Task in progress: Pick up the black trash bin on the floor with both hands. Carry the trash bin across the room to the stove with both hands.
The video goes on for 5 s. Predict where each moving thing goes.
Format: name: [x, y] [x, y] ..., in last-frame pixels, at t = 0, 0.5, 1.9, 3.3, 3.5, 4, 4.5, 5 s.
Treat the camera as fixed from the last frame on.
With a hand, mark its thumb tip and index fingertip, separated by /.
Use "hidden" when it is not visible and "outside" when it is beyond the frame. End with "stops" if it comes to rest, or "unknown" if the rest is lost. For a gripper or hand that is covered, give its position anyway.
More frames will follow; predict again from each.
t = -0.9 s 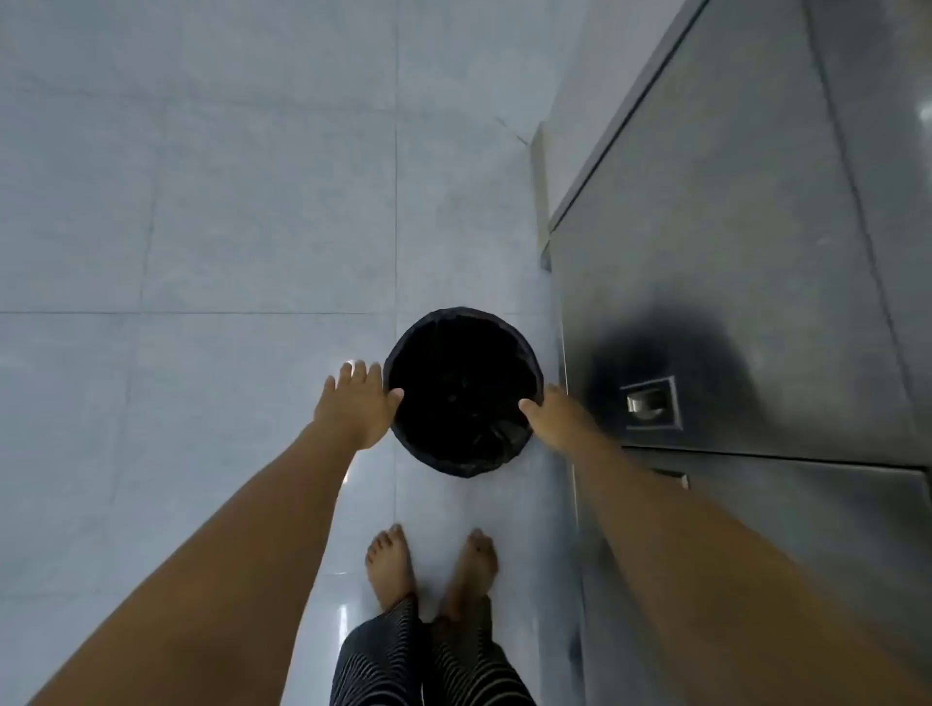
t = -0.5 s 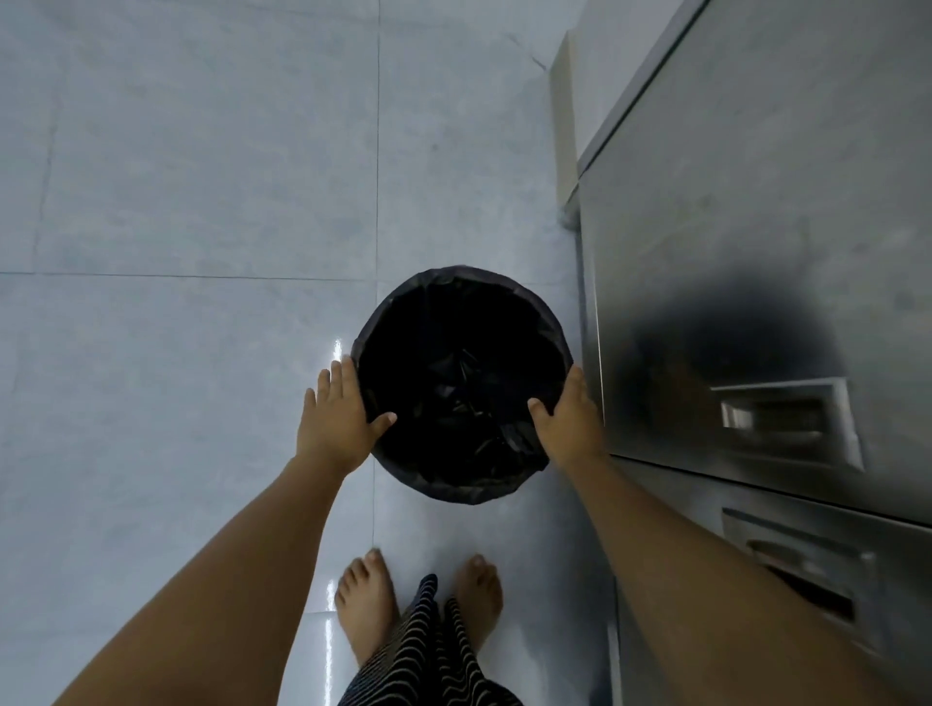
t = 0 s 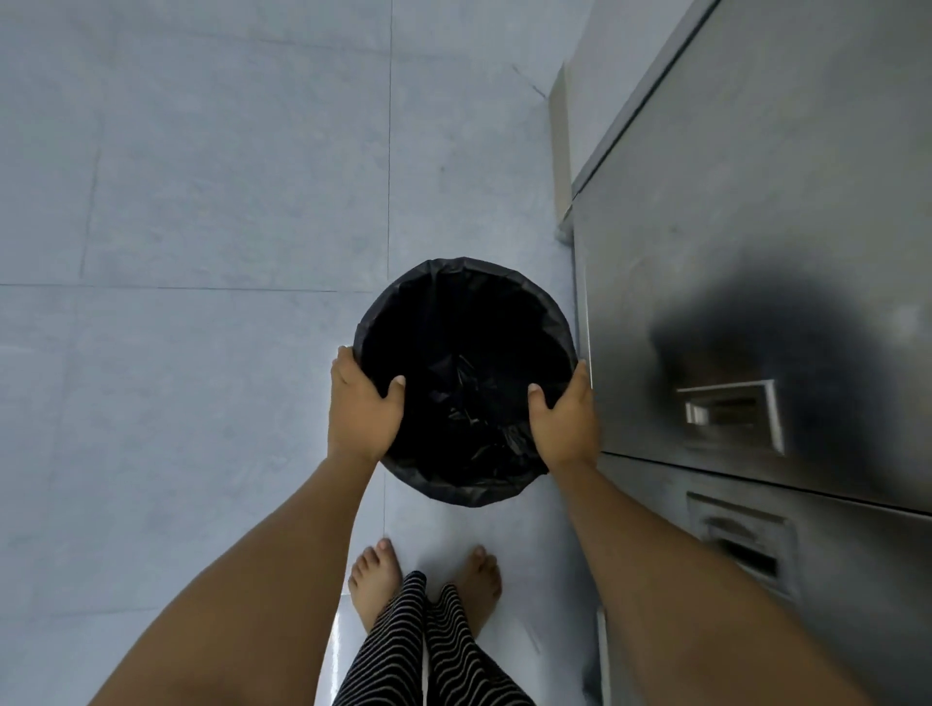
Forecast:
black trash bin with liner: [465, 381] [508, 295] outside outside outside outside outside outside
left hand: [400, 376]/[363, 355] [353, 239]/[226, 235] unknown
right hand: [538, 383]/[586, 359] [701, 245]/[790, 200] outside outside outside outside outside outside

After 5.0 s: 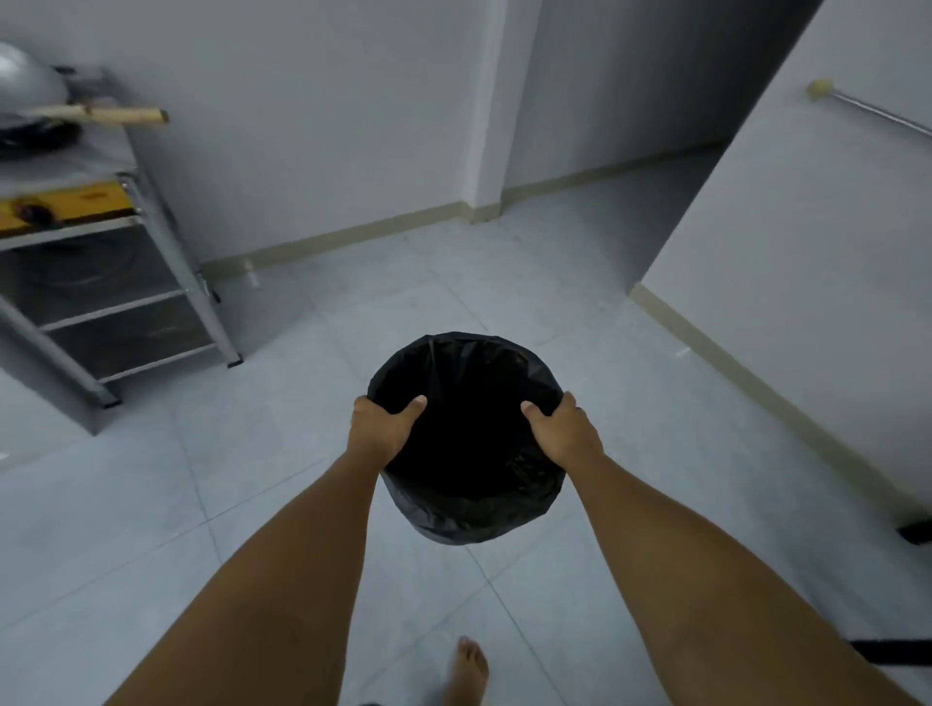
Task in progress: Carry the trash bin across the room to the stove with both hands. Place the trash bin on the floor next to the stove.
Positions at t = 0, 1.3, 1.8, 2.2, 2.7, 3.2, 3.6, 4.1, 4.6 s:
black trash bin with liner: [466, 435] [330, 243] [292, 204] [277, 216] [284, 271] [286, 285] [285, 283] [282, 280] [268, 257]
left hand: [424, 393]/[374, 400] [292, 221]/[263, 249] [259, 185]/[239, 216] [248, 206]/[232, 234] [260, 265]/[246, 286] [263, 286]/[245, 298] [260, 285]/[239, 296] [260, 286]/[241, 291] [247, 263]/[228, 266]
right hand: [525, 399]/[568, 392] [355, 208]/[379, 208] [314, 179]/[336, 179] [297, 196]/[317, 194] [303, 256]/[317, 250] [306, 272]/[319, 263] [309, 276]/[321, 265] [306, 274]/[322, 266] [294, 252]/[306, 243]

